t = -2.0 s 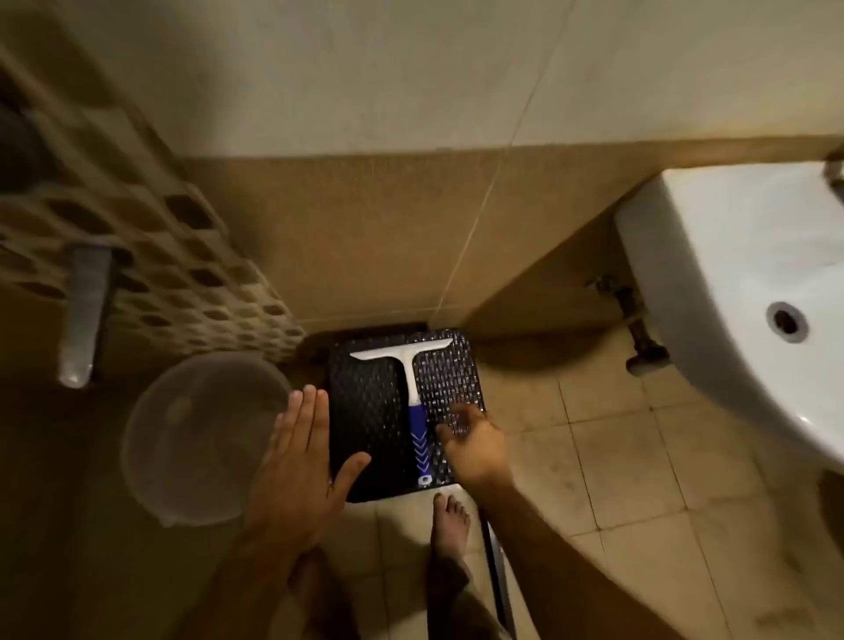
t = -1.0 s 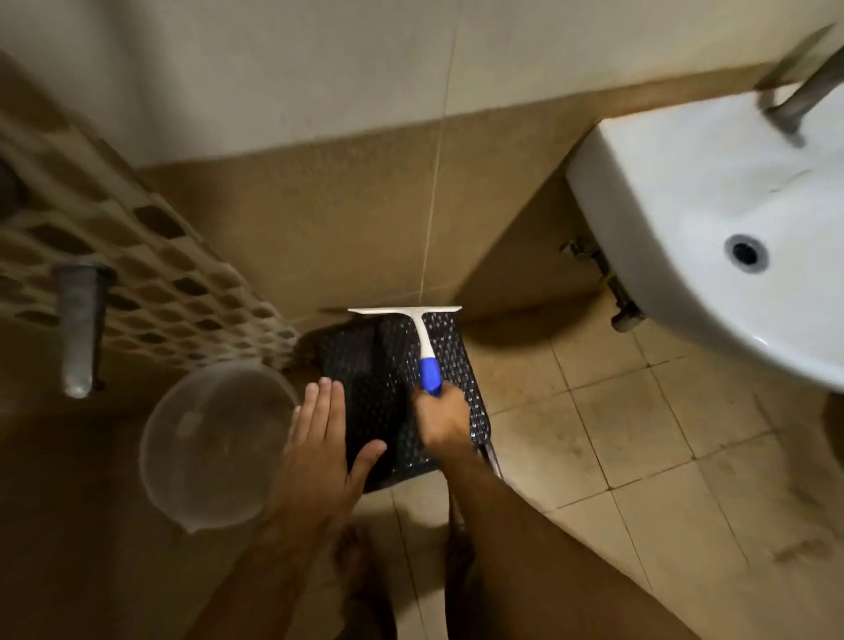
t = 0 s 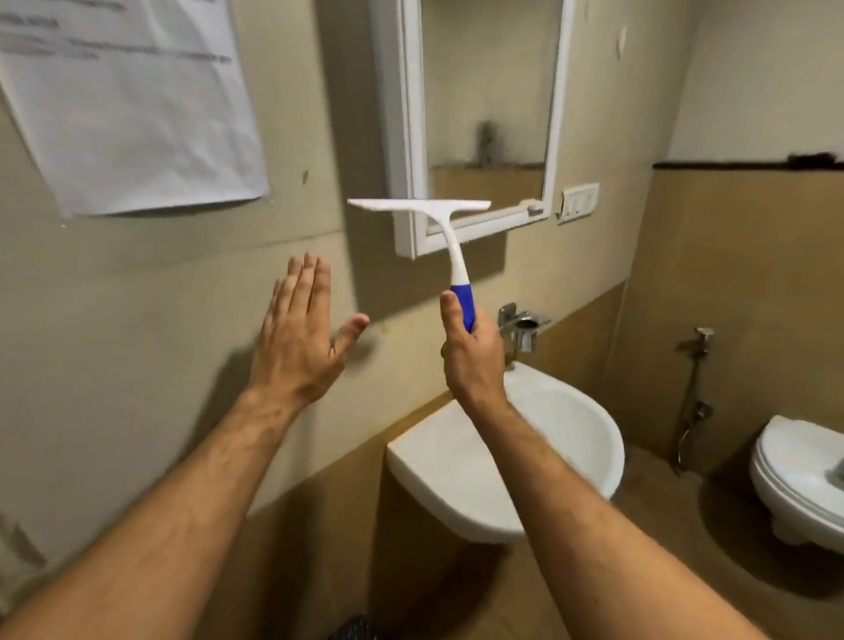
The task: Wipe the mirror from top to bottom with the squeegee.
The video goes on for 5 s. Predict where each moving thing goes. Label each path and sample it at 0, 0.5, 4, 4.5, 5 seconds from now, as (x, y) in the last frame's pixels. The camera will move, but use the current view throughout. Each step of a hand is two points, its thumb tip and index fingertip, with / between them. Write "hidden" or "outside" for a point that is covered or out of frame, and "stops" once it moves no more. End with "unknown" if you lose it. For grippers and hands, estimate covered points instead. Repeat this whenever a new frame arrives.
white squeegee with blue handle: (458, 271) (545, 93) outside outside outside
left hand: (362, 314)/(321, 257) outside outside unknown
right hand: (444, 291)/(447, 327) (543, 111)/(526, 138) outside unknown

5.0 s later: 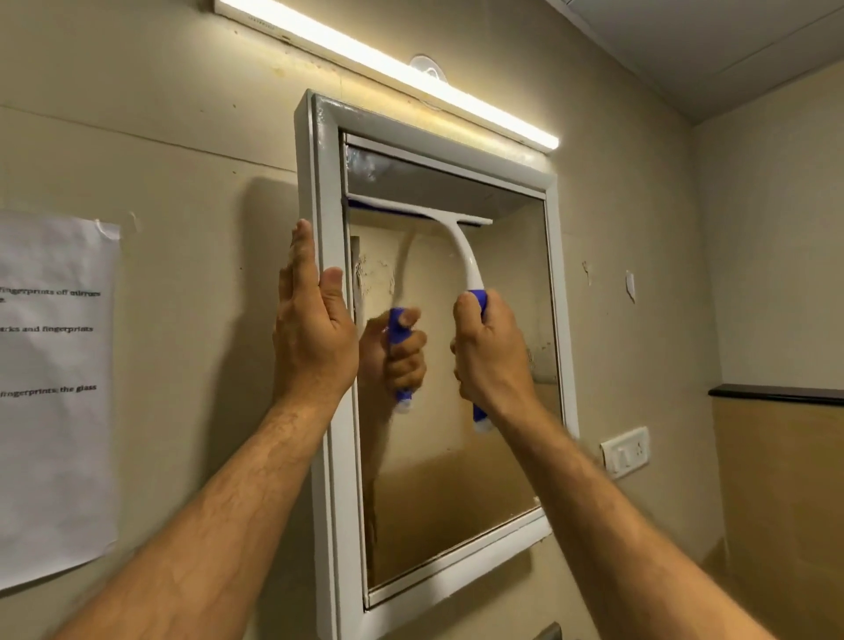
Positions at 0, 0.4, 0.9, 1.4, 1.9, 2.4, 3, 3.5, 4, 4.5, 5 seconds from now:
white squeegee with blue handle: (473, 276) (482, 317) (483, 344) (471, 261) (476, 265) (477, 323) (487, 351) (484, 345) (486, 363) (477, 279) (474, 234)
left hand: (330, 262)/(295, 214) (326, 265)/(296, 240) (324, 273)/(295, 248) (323, 275)/(294, 249) (323, 279)/(295, 254) (331, 283)/(303, 252) (327, 291)/(301, 260) stops
right hand: (461, 286)/(451, 312) (469, 333)/(462, 355) (470, 360)/(465, 380) (456, 272)/(446, 288) (468, 279)/(451, 283) (463, 340)/(454, 360) (475, 370)/(468, 391) (472, 364)/(467, 382) (470, 380)/(465, 400) (463, 293)/(459, 319) (459, 245)/(456, 273)

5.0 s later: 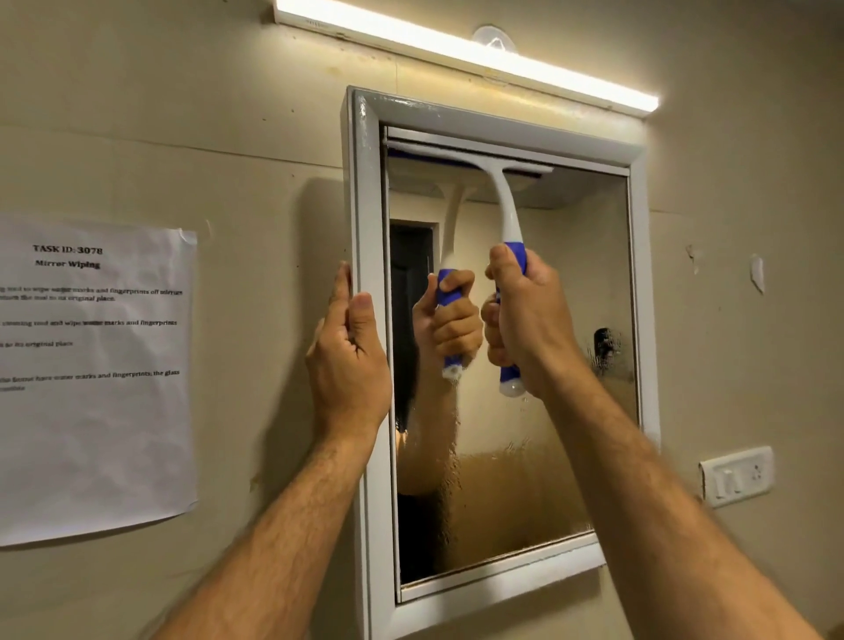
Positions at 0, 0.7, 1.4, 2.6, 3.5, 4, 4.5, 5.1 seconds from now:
white squeegee with blue handle: (510, 228) (525, 324) (528, 442) (522, 497) (534, 504) (551, 603) (544, 572) (536, 536)
left hand: (361, 295)/(340, 262) (360, 297)/(340, 264) (365, 322)/(345, 287) (349, 359)/(363, 382) (340, 366)/(362, 386) (337, 367)/(363, 382) (340, 369)/(364, 384) (343, 368)/(366, 373)
right hand: (496, 241)/(487, 274) (509, 340)/(500, 368) (512, 456)/(508, 496) (543, 522)/(490, 551) (555, 532)/(508, 559) (568, 630)/outside (564, 605)/(520, 633) (547, 565)/(508, 598)

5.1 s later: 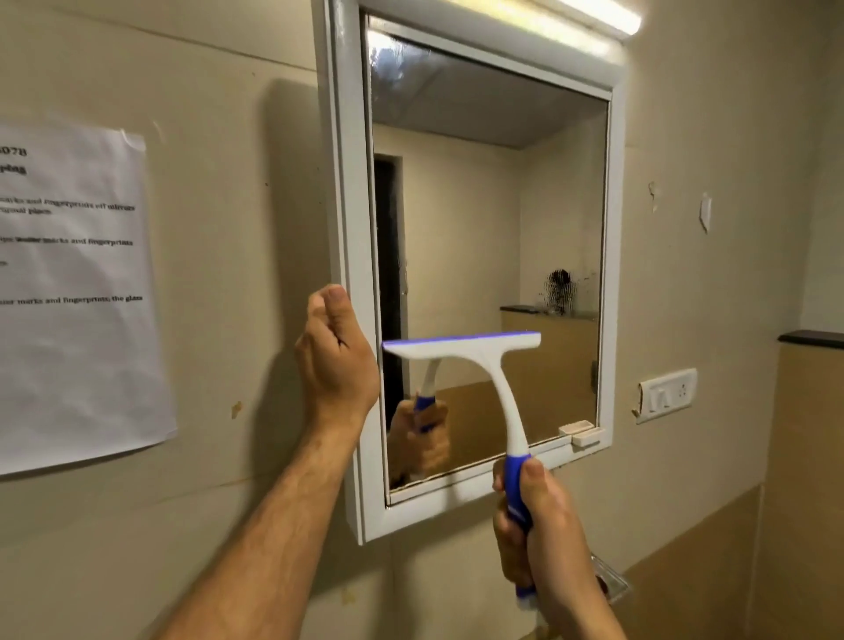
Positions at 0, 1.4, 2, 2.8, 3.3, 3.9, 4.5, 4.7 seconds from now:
white squeegee with blue handle: (516, 437) (508, 429) (513, 454) (502, 172) (504, 167) (504, 190) (507, 180) (509, 165)
right hand: (527, 458)/(489, 489) (518, 441)/(484, 476) (528, 473)/(491, 505) (513, 192)/(477, 237) (516, 186)/(480, 233) (515, 208)/(482, 256) (520, 201)/(485, 246) (523, 185)/(487, 231)

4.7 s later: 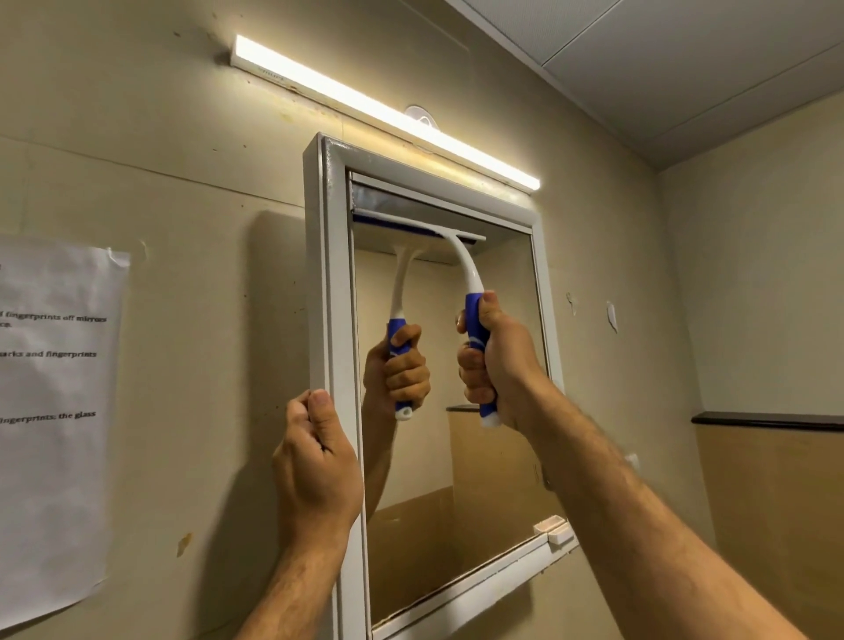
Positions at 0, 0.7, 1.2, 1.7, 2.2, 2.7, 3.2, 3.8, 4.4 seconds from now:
white squeegee with blue handle: (472, 281) (476, 262) (479, 292) (482, 363) (482, 377) (477, 367) (485, 400) (487, 406) (492, 455)
right hand: (484, 296)/(458, 334) (491, 278)/(464, 317) (493, 307)/(466, 347) (494, 377)/(465, 419) (493, 389)/(462, 434) (491, 374)/(456, 416) (500, 414)/(463, 446) (506, 421)/(466, 456) (507, 468)/(475, 508)

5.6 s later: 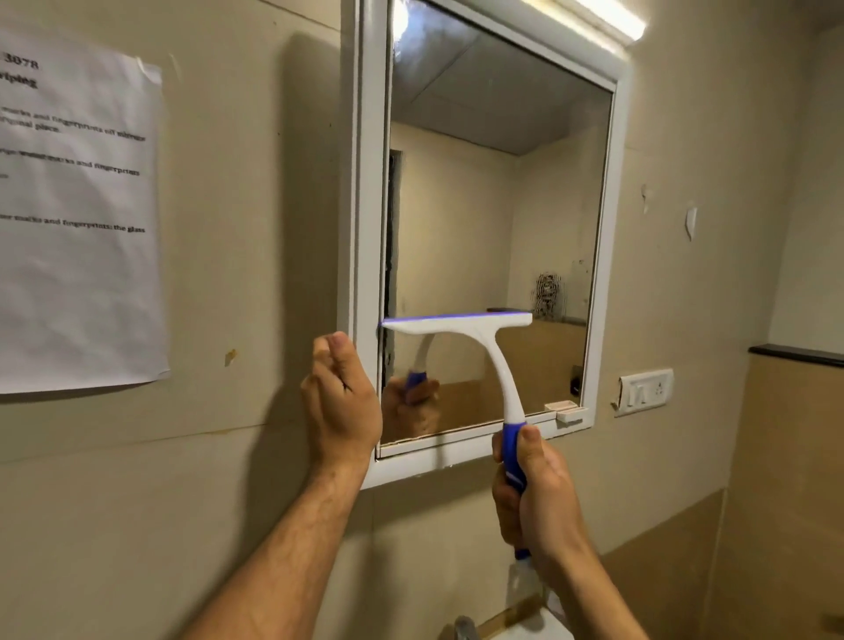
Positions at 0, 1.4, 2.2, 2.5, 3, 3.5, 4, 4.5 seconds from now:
white squeegee with blue handle: (512, 406) (503, 442) (505, 497) (505, 457) (509, 489) (512, 510) (512, 523) (514, 526)
left hand: (331, 332)/(345, 344) (332, 336)/(346, 349) (333, 340)/(340, 344) (333, 338)/(334, 340) (332, 342)/(333, 341) (334, 346)/(350, 340) (332, 347)/(332, 342) (332, 345)/(324, 336)
right hand: (530, 423)/(489, 453) (514, 461)/(483, 496) (516, 514)/(493, 555) (516, 476)/(492, 513) (522, 509)/(495, 548) (525, 528)/(505, 570) (527, 542)/(513, 592) (529, 545)/(513, 596)

